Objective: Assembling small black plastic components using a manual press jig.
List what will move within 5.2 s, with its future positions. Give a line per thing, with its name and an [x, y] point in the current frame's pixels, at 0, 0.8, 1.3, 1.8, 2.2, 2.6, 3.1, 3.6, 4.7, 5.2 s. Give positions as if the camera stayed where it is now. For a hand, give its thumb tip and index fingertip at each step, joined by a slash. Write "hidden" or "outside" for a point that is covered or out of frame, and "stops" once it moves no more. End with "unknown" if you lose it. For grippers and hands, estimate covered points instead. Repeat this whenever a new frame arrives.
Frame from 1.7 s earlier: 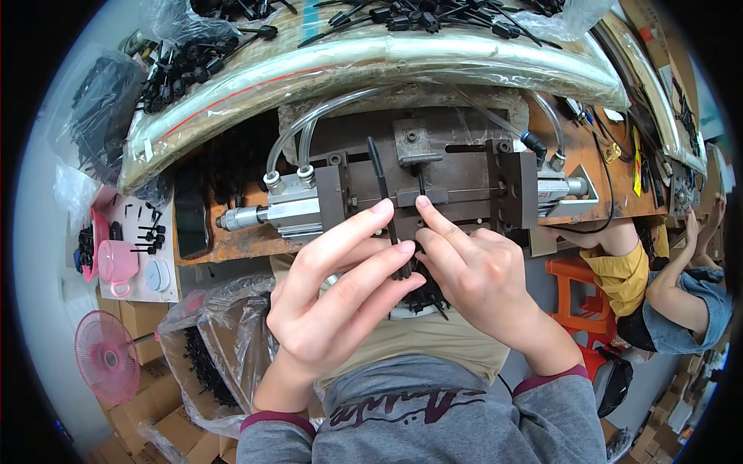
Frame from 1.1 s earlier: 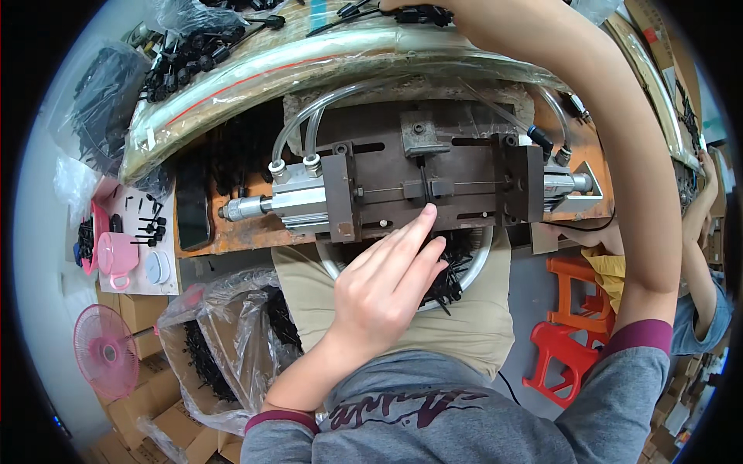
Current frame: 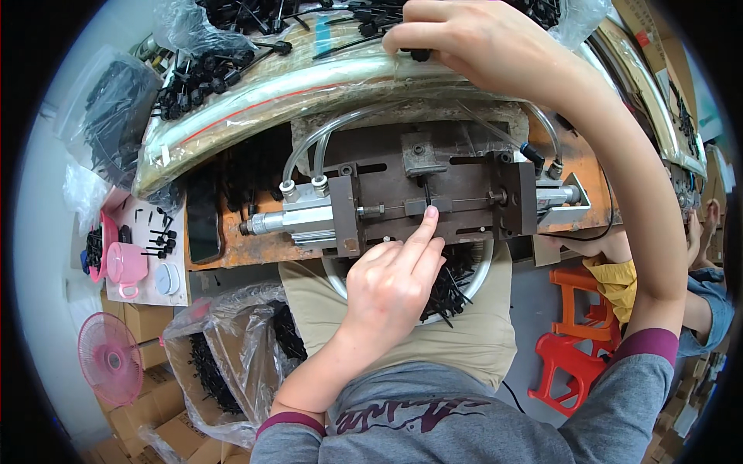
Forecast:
black plastic stem with knob: hidden hidden hidden hidden hidden hidden [432, 28] [434, 197] [429, 217] hidden
black plastic stem with knob: hidden hidden hidden hidden hidden hidden hidden [533, 65] [466, 264] [429, 213]
black plastic stem with knob: hidden hidden hidden hidden hidden outside [497, 5] [567, 62] [482, 247] [529, 208]
black plastic stem with knob: hidden hidden hidden hidden hidden hidden hidden [590, 79] [507, 250] [545, 217]
left hand: [435, 264]/[434, 247] [452, 295]/[443, 255] [428, 182]/[414, 133] [412, 118]/[400, 62] [438, 124]/[432, 71] [444, 82]/[438, 29] [441, 47]/[439, 21] [435, 269]/[438, 243] [439, 289]/[443, 250] [430, 276]/[433, 251]
right hand: [434, 57]/[400, 40] outside outside outside outside outside outside [576, 69]/[556, 53] [493, 257]/[499, 242] [536, 230]/[552, 217]

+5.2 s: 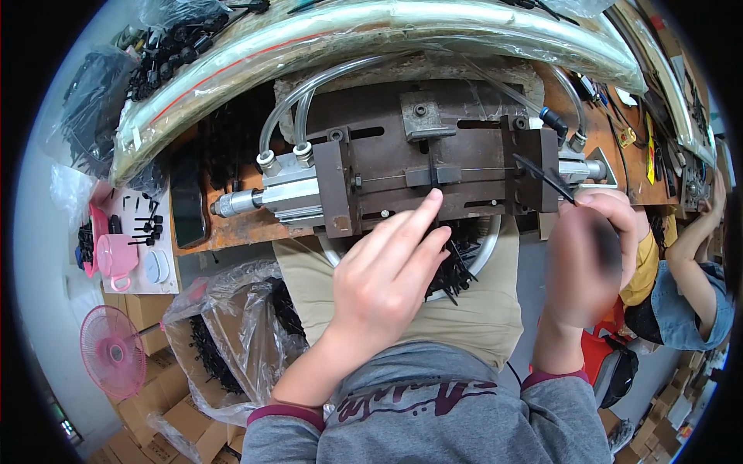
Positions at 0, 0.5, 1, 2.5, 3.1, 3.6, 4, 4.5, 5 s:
black plastic stem with knob: [551, 183] [541, 231] [475, 229] hidden hidden hidden hidden hidden hidden
black plastic stem with knob: [569, 195] [566, 243] [502, 242] [433, 176] [430, 176] hidden hidden hidden hidden
black plastic stem with knob: hidden hidden hidden hidden hidden hidden hidden [485, 209] [433, 182]
black plastic stem with knob: hidden hidden hidden hidden hidden hidden hidden [446, 281] [527, 197]
left hand: [436, 255]/[439, 228] [439, 245]/[440, 220] [465, 293]/[471, 262] outside outside outside outside [434, 269]/[442, 219] [432, 253]/[436, 231]
right hand: [558, 209]/[577, 196] [516, 259]/[536, 227] [478, 273]/[475, 239] [449, 243]/[452, 236] [439, 246]/[441, 232] [556, 2]/outside [541, 10]/[546, 7] [480, 261]/[471, 225] [560, 203]/[557, 177]

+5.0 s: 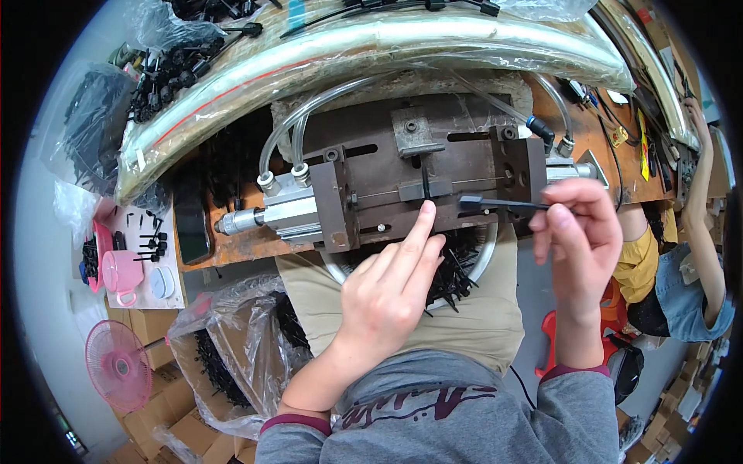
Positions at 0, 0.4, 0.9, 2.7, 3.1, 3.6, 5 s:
black plastic stem with knob: [517, 205] [536, 224] [514, 250] [485, 273] [481, 280] [477, 279] [428, 206]
left hand: [429, 263]/[431, 242] [430, 255]/[431, 230] [426, 250]/[432, 230] [449, 343]/[455, 327] [451, 346]/[456, 329] [440, 340]/[454, 319] [444, 309]/[450, 271]
right hand: [548, 209]/[545, 184] [588, 201]/[562, 192] [548, 200]/[526, 211] [508, 217]/[476, 248] [500, 240]/[471, 255] [486, 245]/[466, 257] [509, 248]/[496, 239]

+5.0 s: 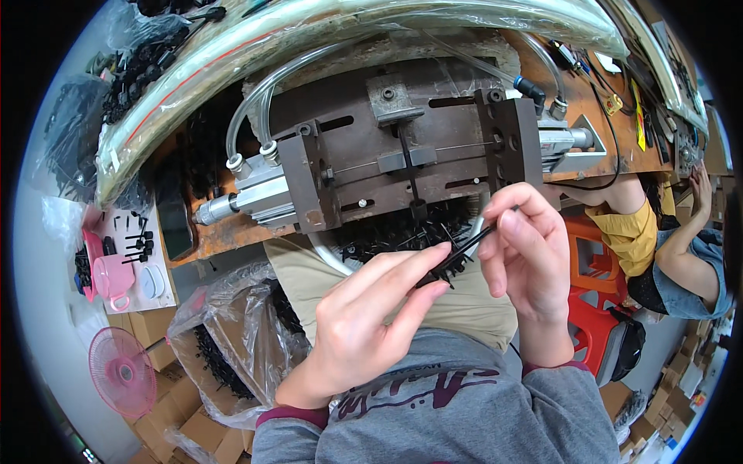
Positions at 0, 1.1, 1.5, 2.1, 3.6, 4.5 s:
black plastic stem with knob: [462, 248] [100, 213] hidden hidden hidden hidden
black plastic stem with knob: hidden hidden hidden hidden [447, 251] [426, 201]
left hand: [435, 288]/[439, 246] [119, 220]/[121, 200] unknown
right hand: [503, 218]/[488, 209] [639, 148]/[607, 127] [607, 203]/[582, 196] [574, 212]/[560, 192] [463, 203]/[441, 204] [426, 201]/[423, 195]

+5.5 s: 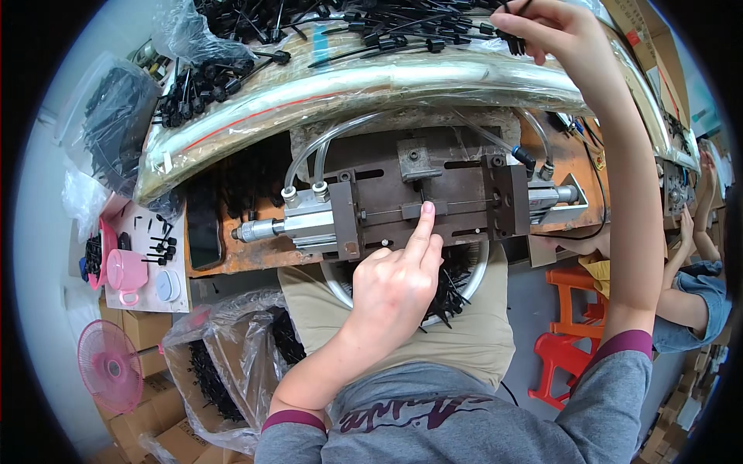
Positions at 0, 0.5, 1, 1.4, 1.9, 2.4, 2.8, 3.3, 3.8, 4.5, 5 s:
black plastic stem with knob: [509, 26] [458, 227] [451, 269] [454, 283] [425, 235] [425, 207] [426, 219] hidden hidden hidden hidden
black plastic stem with knob: [518, 19] [486, 234] [486, 237] [485, 247] [503, 242] [497, 256] [469, 261] [462, 284] [458, 285] [426, 204] [425, 204]
left hand: [432, 264]/[428, 246] [458, 292]/[461, 270] [441, 333]/[447, 304] [436, 350]/[436, 320] [421, 297]/[423, 274] [428, 268]/[428, 246] [455, 319]/[460, 293] [448, 343]/[454, 317] [444, 341]/[447, 316] [428, 265]/[428, 247] [428, 264]/[427, 249]
right hand: [507, 36]/[510, 34] [448, 247]/[444, 241] [471, 234]/[444, 225] [465, 248]/[445, 252] [483, 239]/[466, 243] [484, 262]/[478, 261] [458, 269]/[461, 274] [477, 245]/[455, 253] [467, 256]/[454, 254] [438, 33]/[410, 20] [468, 36]/[471, 21]

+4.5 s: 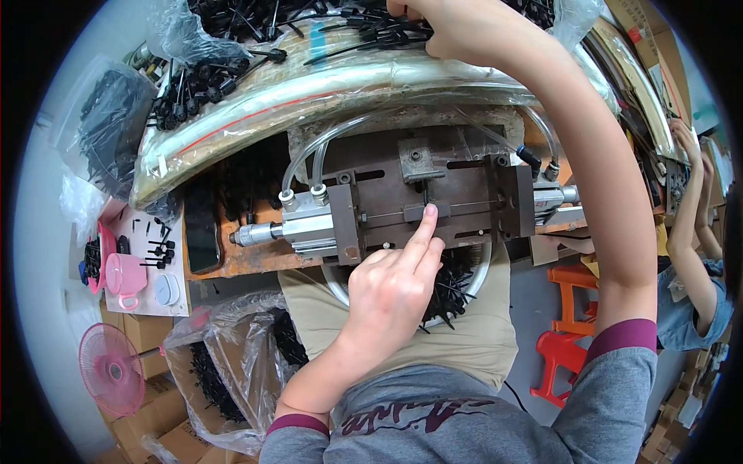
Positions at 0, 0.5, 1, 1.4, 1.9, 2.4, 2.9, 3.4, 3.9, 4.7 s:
black plastic stem with knob: hidden hidden [482, 96] [444, 230] [429, 211] [429, 223] hidden hidden hidden hidden
black plastic stem with knob: hidden hidden [498, 93] [485, 244] [518, 259] [507, 260] [477, 281] [428, 220] [428, 212] hidden
black plastic stem with knob: hidden [481, 24] [517, 53] [507, 203] [545, 229] [522, 235] [505, 247] [543, 242] [494, 265] [445, 302]
left hand: [431, 267]/[431, 249] [431, 266]/[430, 251] [431, 272]/[435, 240] [431, 291]/[440, 263] [431, 270]/[432, 250] [468, 320]/[479, 282] [458, 343]/[461, 319] [431, 279]/[431, 258] [438, 264]/[434, 246] [433, 264]/[443, 264]
right hand: [440, 29]/[412, 16] [472, 32]/[475, 17] [506, 60]/[491, 60] [495, 211]/[488, 206] [526, 239]/[531, 223] [497, 249]/[506, 240] [496, 249]/[480, 246] [630, 250]/[519, 218] [477, 327]/[494, 295] [442, 354]/[454, 333]

